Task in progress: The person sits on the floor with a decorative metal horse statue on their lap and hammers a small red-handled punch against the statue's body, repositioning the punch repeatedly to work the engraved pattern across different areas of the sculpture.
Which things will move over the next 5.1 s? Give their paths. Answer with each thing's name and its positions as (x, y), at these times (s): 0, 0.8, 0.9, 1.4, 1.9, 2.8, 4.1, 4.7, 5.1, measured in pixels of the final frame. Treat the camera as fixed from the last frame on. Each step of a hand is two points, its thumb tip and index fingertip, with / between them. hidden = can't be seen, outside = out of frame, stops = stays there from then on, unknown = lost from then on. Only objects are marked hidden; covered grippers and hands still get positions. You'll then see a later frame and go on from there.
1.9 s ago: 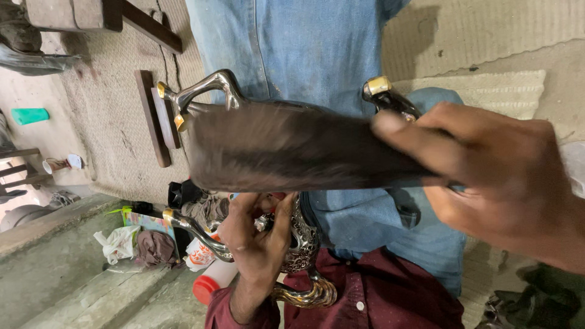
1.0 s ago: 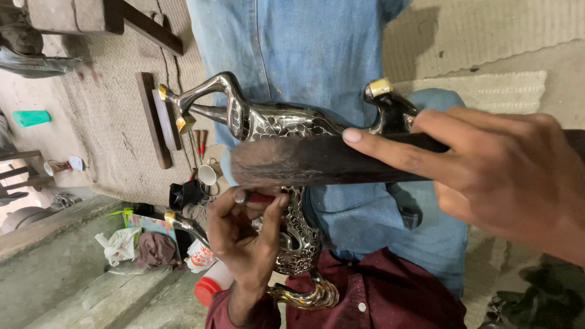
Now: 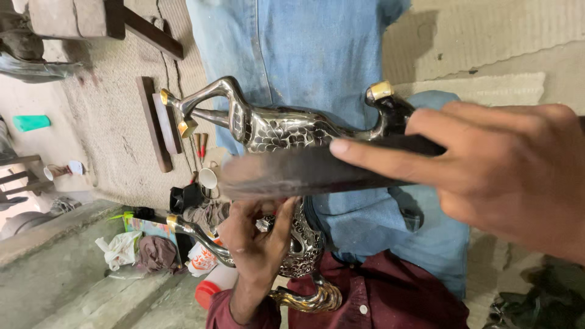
dark wooden mallet stick: (402, 161) (388, 155) (399, 160) (377, 137) (401, 159) (508, 189) (449, 177) (453, 181) (449, 184)
red-handled punch: (275, 196) (279, 193) (279, 192) (279, 191) (263, 195) (233, 204) (321, 199) (325, 199) (326, 200)
left hand: (290, 201)/(270, 196) (287, 198)/(270, 192) (288, 197)/(268, 189) (293, 197)/(270, 185) (294, 193)/(275, 186) (251, 209)/(226, 183) (317, 214)/(339, 181) (315, 216)/(340, 185) (318, 219)/(342, 188)
right hand: (440, 157)/(352, 138) (428, 151)/(356, 122) (434, 156)/(357, 132) (417, 160)/(372, 96) (442, 151)/(361, 133) (432, 197)/(476, 157) (418, 226)/(447, 179) (416, 219)/(444, 181) (419, 215)/(429, 195)

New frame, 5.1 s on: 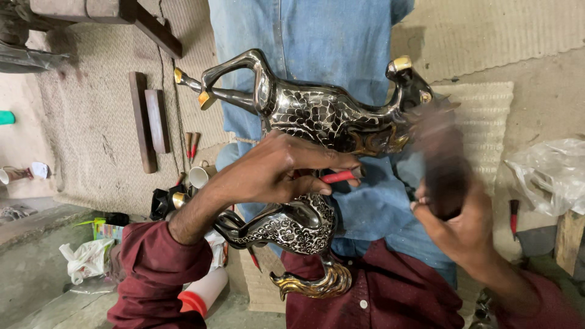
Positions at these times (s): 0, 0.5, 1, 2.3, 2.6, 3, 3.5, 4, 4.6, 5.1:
dark wooden mallet stick: (443, 169) (422, 170) (411, 174) (401, 163) (405, 164) (439, 133) (392, 154) (417, 142) (399, 152) (464, 177)
red-handled punch: (338, 176) (338, 177) (337, 170) (336, 162) (333, 160) (333, 156) (333, 155) (336, 155) (335, 155) (254, 178)
left hand: (329, 195)/(354, 163) (330, 198)/(349, 167) (330, 191)/(352, 155) (328, 183)/(348, 143) (329, 181)/(344, 147) (329, 177)/(343, 136) (328, 177)/(343, 137) (329, 177)/(345, 137) (328, 175)/(348, 135) (272, 181)/(245, 163)
right hand: (416, 201)/(427, 179) (422, 196)/(430, 171) (420, 199)/(434, 164) (412, 200)/(421, 159) (409, 197)/(428, 147) (410, 187)/(437, 128) (413, 183)/(414, 135) (409, 188)/(428, 127) (411, 184)/(422, 132) (417, 180)/(431, 181)

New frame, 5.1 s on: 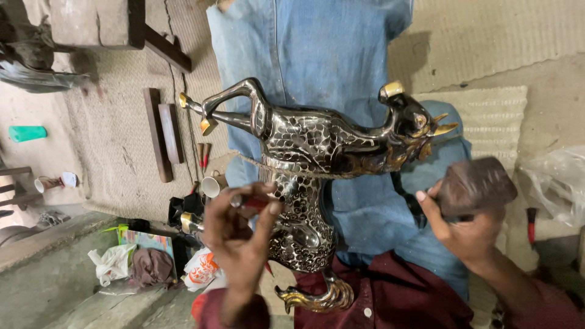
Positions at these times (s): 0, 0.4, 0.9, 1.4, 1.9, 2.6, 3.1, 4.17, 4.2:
dark wooden mallet stick: (471, 192) (429, 170) (386, 185) (395, 179) (376, 166) (409, 170) (392, 165) (403, 167) (401, 166)
red-handled punch: (256, 202) (278, 202) (283, 200) (288, 198) (293, 196) (293, 194) (293, 192) hidden hidden
left hand: (274, 203)/(247, 189) (294, 202)/(262, 189) (293, 210)/(279, 200) (295, 209)/(282, 201) (301, 202)/(283, 194) (303, 197)/(288, 188) (302, 199)/(289, 186) (290, 197)/(267, 188) (291, 197)/(269, 187)
right hand: (423, 194)/(436, 196) (429, 200)/(449, 156) (408, 206)/(369, 155) (408, 180)/(333, 163) (425, 179)/(360, 140) (431, 166)/(351, 147) (430, 167)/(354, 136) (431, 160)/(351, 142) (432, 160)/(349, 143)

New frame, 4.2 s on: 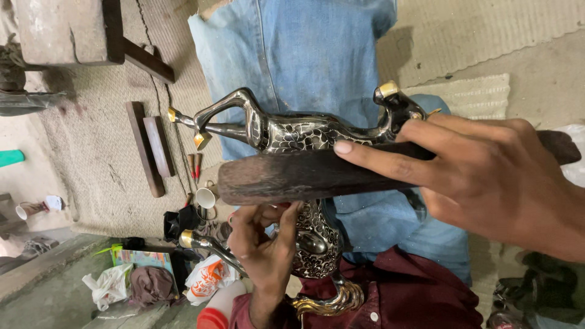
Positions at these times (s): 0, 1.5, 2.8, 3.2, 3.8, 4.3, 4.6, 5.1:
dark wooden mallet stick: (400, 166) (396, 161) (378, 152) (392, 157) (405, 240) (418, 323) outside (386, 255)
red-handled punch: hidden hidden (285, 197) (287, 204) (200, 263) (178, 267) (152, 251) (191, 207)
left hand: (291, 205)/(268, 197) (291, 206)/(272, 203) (298, 199)/(280, 188) (294, 206)/(277, 193) (223, 253)/(187, 257) (199, 255)/(163, 264) (176, 238)/(141, 251) (200, 218)/(188, 192)
right hand: (429, 157)/(347, 148) (409, 154)/(320, 144) (401, 159)/(341, 123) (427, 174)/(359, 128) outside outside outside (375, 300)/(373, 274)

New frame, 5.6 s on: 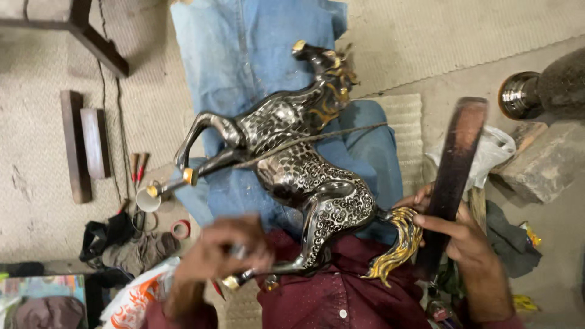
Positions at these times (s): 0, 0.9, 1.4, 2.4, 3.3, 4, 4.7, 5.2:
dark wooden mallet stick: (450, 183) (521, 254) (487, 210) (459, 180) (427, 194) (507, 256) (478, 193) (441, 204)
red-handled punch: (239, 250) (338, 183) (339, 177) (339, 179) (338, 183) (340, 198) (344, 189) (345, 189)
engraved metal horse statue: (292, 164) (276, 171) stops
left hand: (262, 267)/(258, 262) (322, 197)/(364, 172) (322, 199)/(364, 167) (322, 197)/(360, 169) (323, 199)/(359, 173) (321, 211)/(363, 192) (326, 205)/(363, 180) (329, 205)/(364, 182)
right hand: (417, 220)/(418, 197) (461, 224)/(509, 212) (444, 218)/(477, 206) (430, 202)/(450, 181) (433, 205)/(448, 180) (429, 211)/(448, 207) (424, 208)/(445, 195) (431, 210)/(445, 189)

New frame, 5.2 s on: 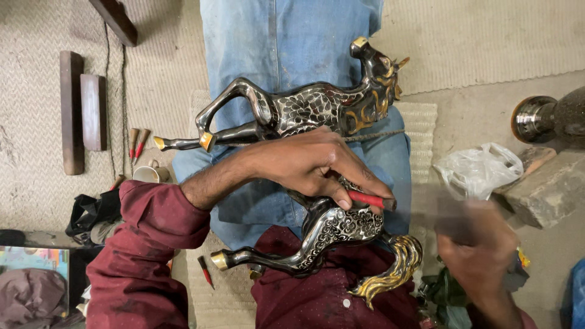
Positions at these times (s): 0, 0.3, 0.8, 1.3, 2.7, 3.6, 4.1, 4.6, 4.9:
dark wooden mallet stick: (452, 222) (466, 215) (444, 218) (462, 214) (446, 225) (392, 209) (502, 185) (499, 213) (412, 170)
red-handled punch: (367, 198) (367, 199) (366, 201) (239, 104) (236, 256) (294, 111) (312, 116) (318, 129) (320, 136)
engraved metal horse statue: (315, 183) (315, 183) (315, 183) (315, 183) (315, 183) (302, 156) stops
left hand: (348, 212)/(388, 193) (347, 210)/(388, 194) (345, 214)/(383, 201) (254, 124)/(254, 86) (222, 243)/(255, 238) (298, 128)/(306, 97) (309, 135)/(331, 102) (305, 136)/(335, 117) (305, 140)/(338, 122)
right hand: (440, 226)/(460, 208) (437, 224)/(456, 210) (438, 228)/(457, 208) (412, 237)/(417, 226) (398, 224)/(407, 220) (373, 254)/(379, 220) (438, 234)/(460, 208) (445, 195)/(481, 192) (429, 186)/(445, 175)

